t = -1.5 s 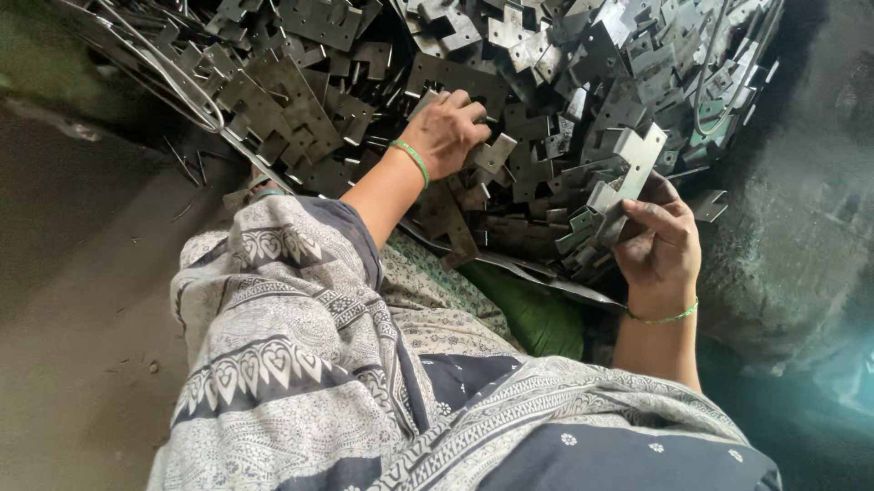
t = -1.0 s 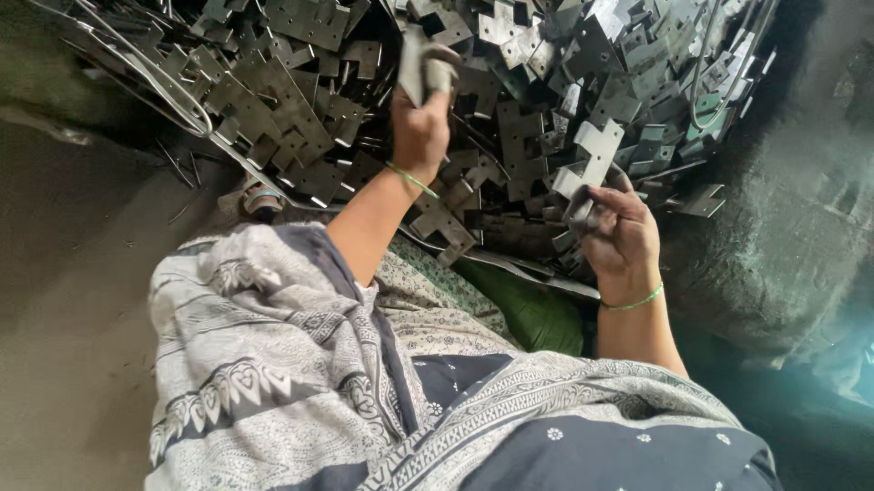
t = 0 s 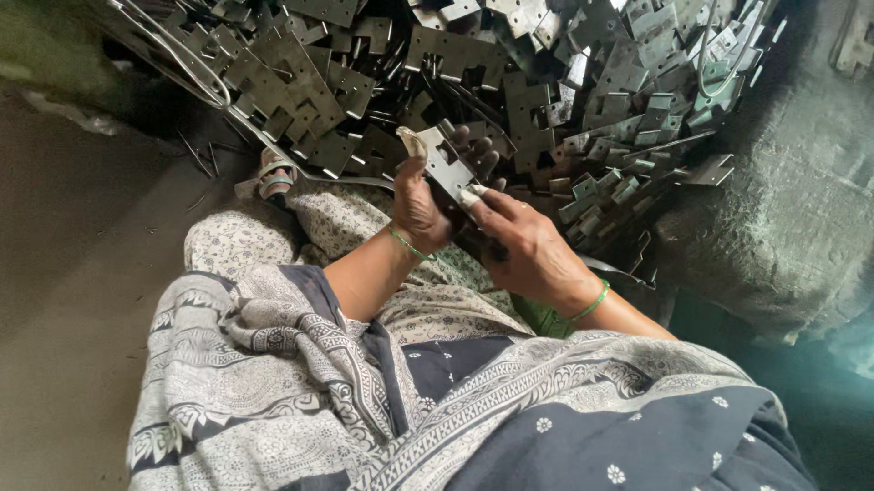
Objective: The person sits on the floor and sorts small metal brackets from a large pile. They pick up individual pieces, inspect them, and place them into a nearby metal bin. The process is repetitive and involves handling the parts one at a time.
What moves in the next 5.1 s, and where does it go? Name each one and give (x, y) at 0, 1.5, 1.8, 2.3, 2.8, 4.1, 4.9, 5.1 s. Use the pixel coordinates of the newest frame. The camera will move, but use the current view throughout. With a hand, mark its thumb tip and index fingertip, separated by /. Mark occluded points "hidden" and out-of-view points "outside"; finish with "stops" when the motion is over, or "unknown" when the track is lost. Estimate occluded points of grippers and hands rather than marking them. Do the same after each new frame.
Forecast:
notched metal hinge leaf: hidden (452, 184) (451, 174) (343, 80) (471, 121) (474, 180) hidden hidden
notched metal hinge leaf: (529, 116) (529, 116) (529, 116) (520, 114) (563, 102) (481, 180) (789, 130) (789, 130)
notched metal hinge leaf: hidden hidden hidden hidden hidden (429, 128) (441, 130) (418, 112)
left hand: (414, 144)/(458, 127) (415, 159)/(405, 146) (436, 141)/(436, 137) (338, 36)/(358, 18) (473, 126)/(484, 125) (476, 158)/(497, 164) (458, 170)/(439, 150) (440, 124)/(426, 117)
right hand: (495, 245)/(472, 201) (865, 158)/outside (754, 138)/(793, 110) (525, 170)/(547, 101) (570, 143)/(578, 83) (506, 209)/(483, 164) (666, 158)/(700, 117) (584, 222)/(571, 168)

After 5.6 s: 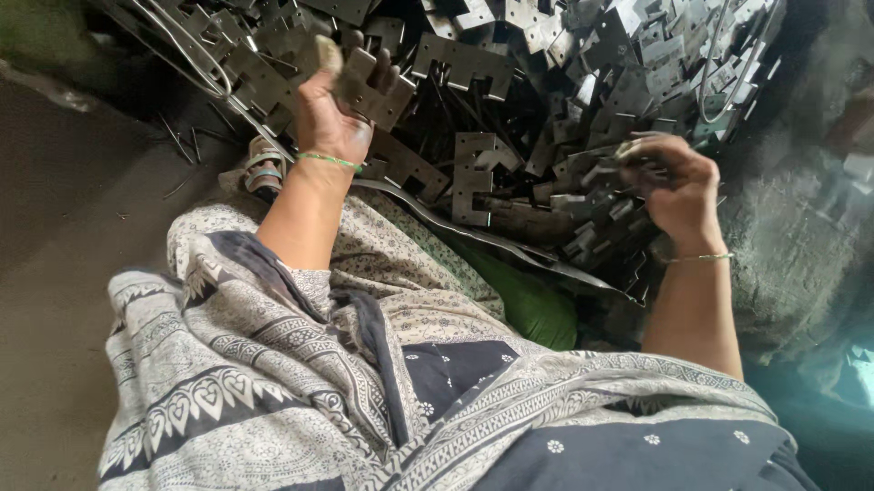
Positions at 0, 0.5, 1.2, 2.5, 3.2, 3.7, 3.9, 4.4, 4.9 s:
notched metal hinge leaf: (371, 89) (467, 162) (460, 165) hidden hidden hidden hidden hidden hidden
notched metal hinge leaf: (621, 169) (693, 156) (504, 161) (795, 192) (795, 192) hidden hidden hidden hidden
notched metal hinge leaf: (406, 166) (406, 166) (406, 166) (456, 104) (443, 174) (430, 143) (387, 112) (391, 130) (466, 181)
notched metal hinge leaf: hidden hidden hidden hidden (585, 186) (546, 141) (595, 155) (597, 144) (481, 189)
thin metal hinge pin: hidden hidden hidden hidden hidden (480, 149) (401, 122) (399, 139) hidden
left hand: (329, 48)/(348, 45) (450, 154)/(479, 125) (463, 147)/(489, 148) (434, 91)/(428, 73) (443, 184)/(448, 178) (445, 168)/(431, 154) (426, 139)/(420, 127) (404, 111)/(401, 88) (448, 147)/(474, 149)
right hand: (623, 176)/(630, 157) (694, 150)/(702, 151) (520, 205)/(533, 170) (572, 218)/(591, 193) (578, 209)/(578, 182) (543, 181)/(525, 149) (588, 159)/(596, 126) (603, 141)/(599, 123) (475, 225)/(467, 173)

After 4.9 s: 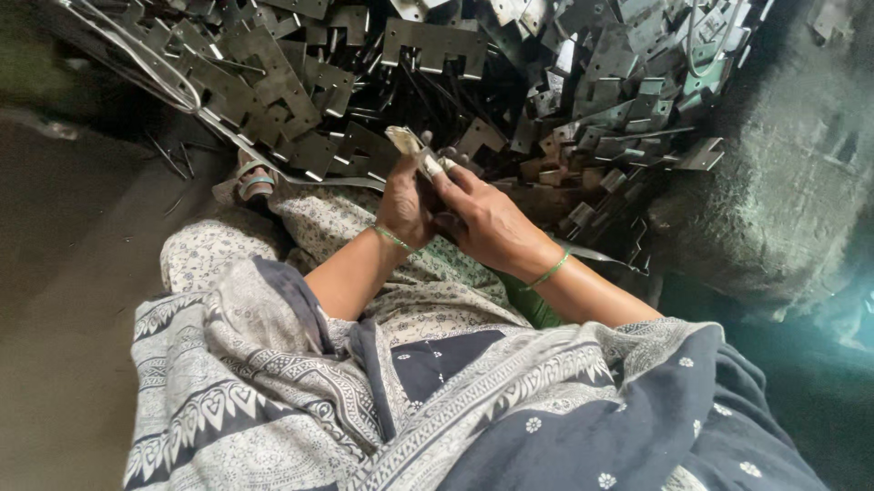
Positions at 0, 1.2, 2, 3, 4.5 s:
notched metal hinge leaf: (448, 184) (788, 130) hidden hidden hidden
notched metal hinge leaf: (474, 145) (346, 93) (408, 134) hidden hidden
notched metal hinge leaf: hidden (631, 135) (635, 148) (538, 116) (771, 144)
left hand: (418, 143)/(446, 141) (384, 121)/(383, 81) (407, 131)/(404, 122) (446, 174)/(452, 133) (418, 128)/(426, 106)
right hand: (455, 219)/(437, 168) (643, 147)/(637, 130) (655, 127)/(628, 114) (574, 152)/(574, 110) (556, 176)/(545, 134)

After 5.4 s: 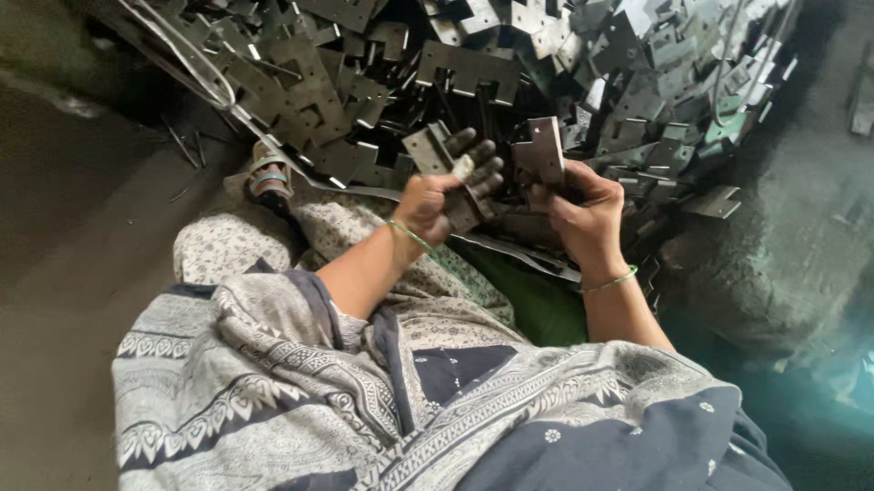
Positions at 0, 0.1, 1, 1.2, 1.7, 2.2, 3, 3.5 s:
notched metal hinge leaf: (541, 154) (501, 167) (831, 179) (794, 196) (783, 215) hidden hidden hidden
notched metal hinge leaf: hidden hidden (296, 100) (309, 78) (340, 112) (456, 150) (430, 166) (473, 176)
notched metal hinge leaf: hidden hidden hidden hidden (631, 190) (681, 159) (565, 171) (487, 162)
left hand: (462, 169)/(469, 140) (467, 172)/(478, 154) (314, 130)/(263, 54) (308, 95)/(307, 70) (283, 69)/(299, 43) (468, 158)/(486, 133) (443, 151)/(452, 135) (506, 201)/(489, 166)
right hand: (538, 192)/(540, 161) (506, 197)/(509, 164) (821, 222)/(853, 179) (765, 206)/(797, 182) (616, 212)/(625, 179) (663, 172)/(701, 148) (555, 189)/(549, 159) (500, 214)/(502, 158)

